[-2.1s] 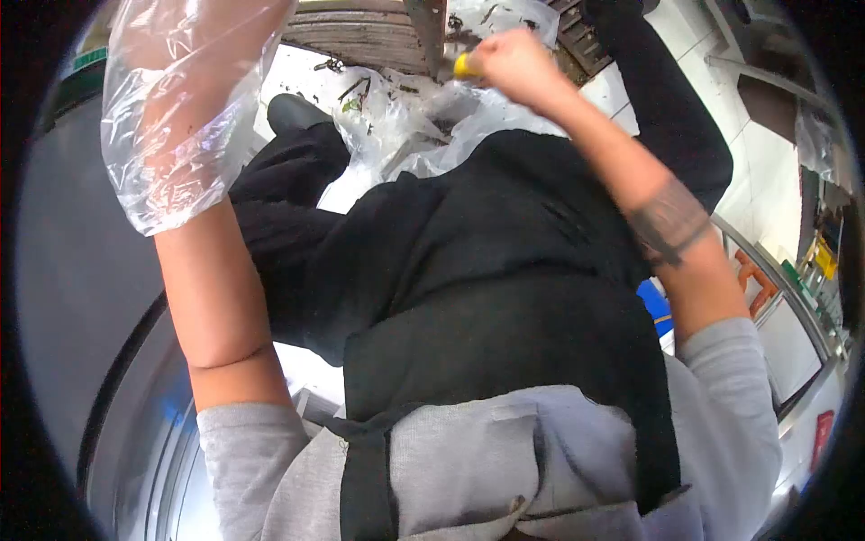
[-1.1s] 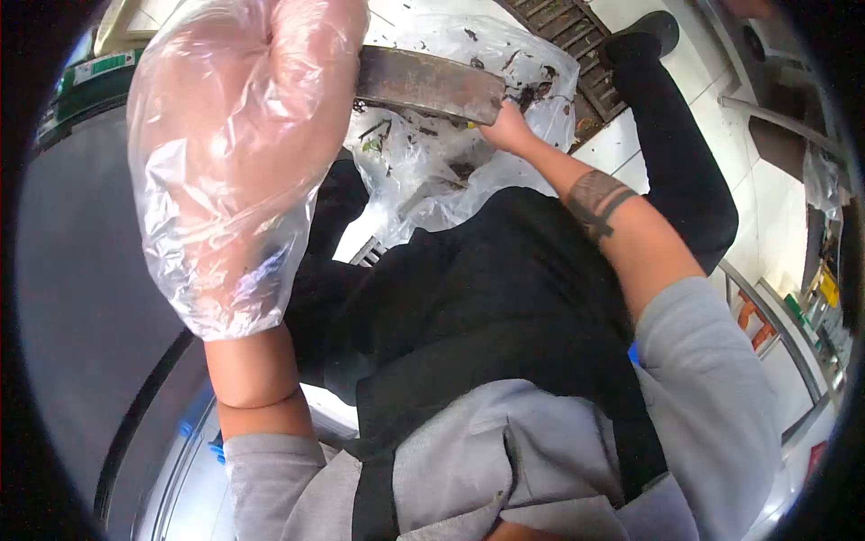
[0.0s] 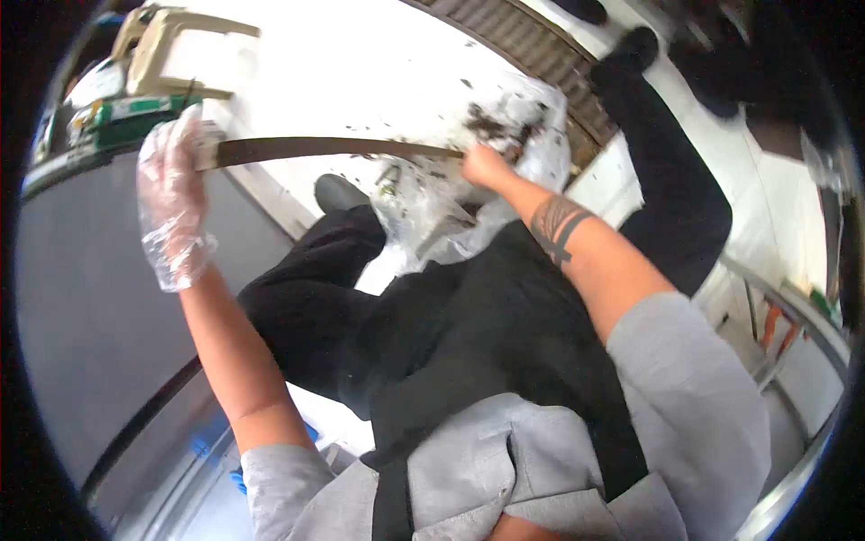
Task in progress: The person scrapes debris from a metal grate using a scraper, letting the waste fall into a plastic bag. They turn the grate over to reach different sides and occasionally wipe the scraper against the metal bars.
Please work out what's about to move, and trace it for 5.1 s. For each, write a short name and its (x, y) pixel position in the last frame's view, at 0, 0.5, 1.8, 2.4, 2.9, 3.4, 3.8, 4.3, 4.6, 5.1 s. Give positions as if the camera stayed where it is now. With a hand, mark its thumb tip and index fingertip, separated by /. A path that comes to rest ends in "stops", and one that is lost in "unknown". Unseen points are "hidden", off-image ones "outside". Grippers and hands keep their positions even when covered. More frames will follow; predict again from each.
rusty slatted metal drain grate: (345, 146) (337, 147) (302, 203) (343, 175) (286, 189) (393, 185) (404, 176) (413, 201) (408, 191) (407, 205)
yellow-handled scraper: (464, 160) (533, 126) (159, 187) (747, 183) (486, 222) (599, 199) (580, 203) (576, 258) (543, 263) (526, 229)
left hand: (189, 130)/(198, 111) (301, 108)/(281, 73) (196, 154)/(234, 130) (228, 91)/(215, 52) unknown
right hand: (465, 163)/(472, 163) (546, 136)/(547, 140) (172, 181)/(151, 157) (764, 214)/(756, 178) (502, 229)/(502, 222) (616, 213)/(608, 196) (602, 230)/(594, 198) (602, 291)/(602, 248) (592, 285)/(601, 264) (574, 267)/(593, 259)

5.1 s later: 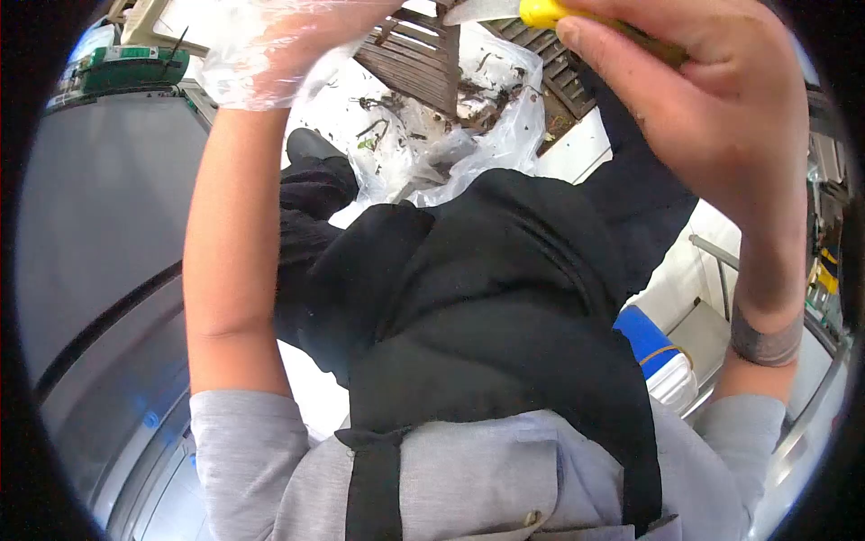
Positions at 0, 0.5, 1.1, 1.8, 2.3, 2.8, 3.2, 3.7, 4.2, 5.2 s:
rusty slatted metal drain grate: (412, 57) (410, 63) (404, 70) (403, 81) (408, 75) (391, 67) (394, 38) (400, 22) (412, 0) outside
yellow-handled scraper: (541, 12) (496, 52) (489, 56) (475, 76) (466, 106) (473, 99) (507, 106) (466, 104) (456, 104) (451, 106)
left hand: outside outside outside outside outside outside/(400, 2) outside (329, 15)/outside outside/(331, 7) outside/(333, 2)
right hand: (585, 39)/(599, 48) (531, 64)/(537, 66) (516, 70)/(538, 76) (484, 87)/(496, 86) (474, 107)/(484, 109) (485, 104)/(487, 99) (518, 121)/(519, 109) (471, 108)/(477, 116) (460, 106)/(465, 115) (454, 106)/(461, 116)

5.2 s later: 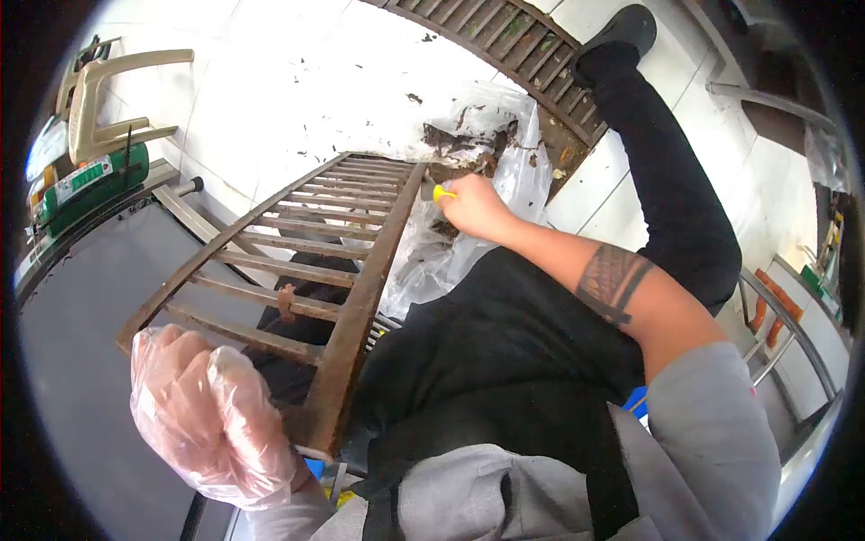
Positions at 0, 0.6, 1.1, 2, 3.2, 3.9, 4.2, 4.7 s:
rusty slatted metal drain grate: (314, 233) (316, 189) (279, 202) (260, 324) (201, 358) (196, 399) (202, 397) (204, 397)
yellow-handled scraper: (439, 193) (439, 172) (441, 175) (407, 174) (372, 211) (230, 323) (250, 321) (252, 324)
left hand: (238, 353)/(239, 369) (228, 326)/(233, 334) (109, 302)/(95, 276) (247, 423)/(224, 426) (160, 473)/(167, 405) (131, 454)/(98, 354) (130, 458)/(94, 356) (119, 443)/(90, 337)
right hand: (443, 197)/(454, 201) (440, 169)/(449, 175) (446, 185)/(457, 184) (415, 203)/(418, 178) (400, 214)/(394, 204) (255, 329)/(234, 299) (274, 330)/(268, 304) (269, 329)/(275, 302)

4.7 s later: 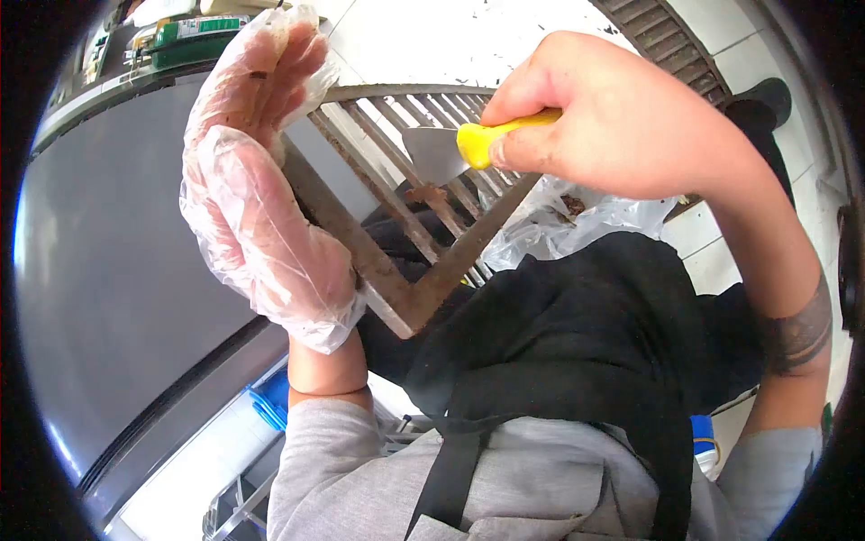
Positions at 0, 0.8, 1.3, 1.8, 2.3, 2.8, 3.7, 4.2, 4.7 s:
rusty slatted metal drain grate: (408, 169) (419, 184) (425, 224) (428, 231) (432, 219) (480, 228) (483, 259) (441, 259) (414, 279)
yellow-handled scraper: (477, 145) (548, 144) (475, 482) (486, 298) (501, 273) (511, 255) (620, 269) (586, 238) (513, 386)
left hand: (204, 153)/(258, 37) (226, 88)/(291, 1) (314, 83)/(324, 25) (302, 108)/(337, 71) (319, 93)/(350, 60) (322, 98)/(349, 62) (323, 157)/(342, 120) (306, 169)/(311, 141) (318, 142)/(325, 112)
right hand: (511, 152)/(513, 138) (621, 160)/(585, 94) (541, 482)/(552, 484) (522, 303)/(545, 279) (545, 321)/(561, 281) (575, 257)/(575, 240) (635, 290)/(636, 259) (632, 186)/(616, 184) (319, 377)/(358, 290)

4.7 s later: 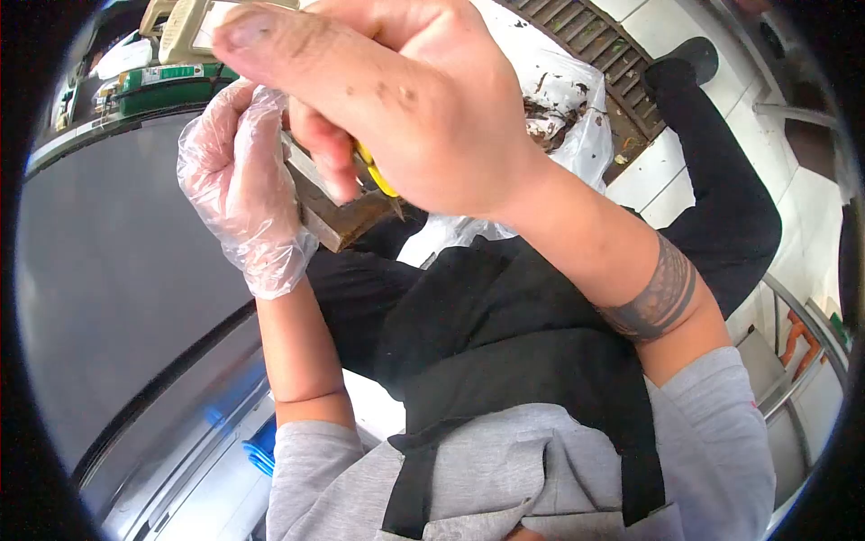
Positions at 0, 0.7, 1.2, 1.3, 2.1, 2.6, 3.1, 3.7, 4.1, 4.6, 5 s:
rusty slatted metal drain grate: (335, 200) (351, 149) (378, 143) (381, 148) (279, 203) (272, 178) (330, 148) (339, 125) (342, 114) (352, 111) (352, 114)
yellow-handled scraper: (381, 180) (428, 157) (497, 114) (514, 122) (532, 132) (491, 154) (449, 179) (451, 151) (464, 145) (476, 145) (487, 144)
left hand: (260, 97)/(265, 80) (261, 86)/(274, 71) (261, 81)/(274, 64) (258, 87)/(270, 70) (247, 128)/(255, 112) (273, 153)/(280, 135) (337, 192)/(320, 200) (344, 186)/(330, 202) (347, 172)/(337, 189) (342, 176)/(331, 199) (352, 181)/(336, 207)
right hand: (240, 64)/(269, 116) (371, 115)/(381, 140) (472, 88)/(475, 73) (491, 100)/(491, 82) (558, 120)/(554, 120) (506, 163)/(508, 155) (463, 183)/(471, 180) (466, 147)/(474, 151) (479, 151)/(489, 155) (492, 145)/(499, 150) (498, 149)/(499, 150)

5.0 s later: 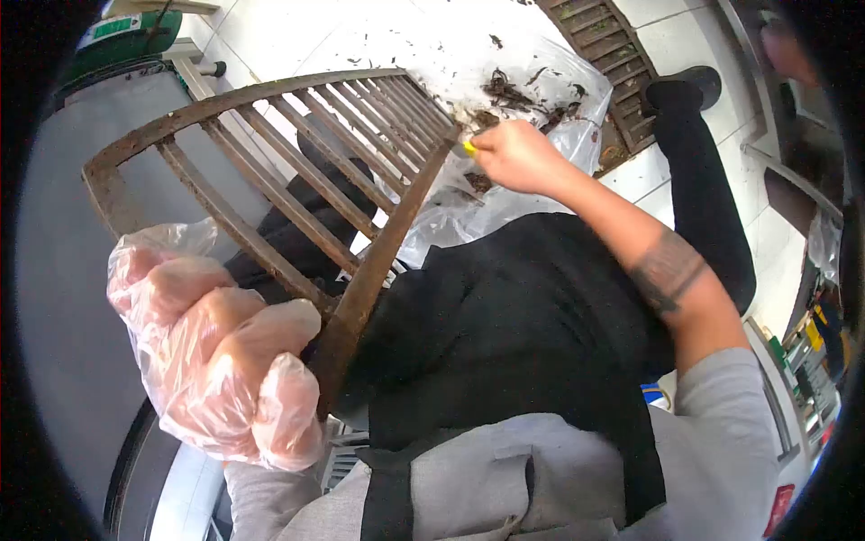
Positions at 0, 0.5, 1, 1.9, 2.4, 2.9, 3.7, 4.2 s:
rusty slatted metal drain grate: (311, 162) (328, 141) (306, 134) (303, 141) (311, 134) (326, 112) (323, 115) (316, 123)
left hand: (335, 355)/(295, 333) (312, 350)/(282, 343) (301, 366)/(270, 339) (287, 362)/(271, 348) (271, 396)/(253, 375) (306, 349)/(270, 352) (286, 363)/(258, 337) (284, 383)/(252, 341)
right hand: (483, 156)/(481, 154) (472, 162)/(483, 169) (468, 136)/(470, 139) (477, 168)/(475, 162) (476, 137)/(472, 135) (477, 141)/(476, 142) (478, 148)/(475, 150) (471, 143)/(471, 145)

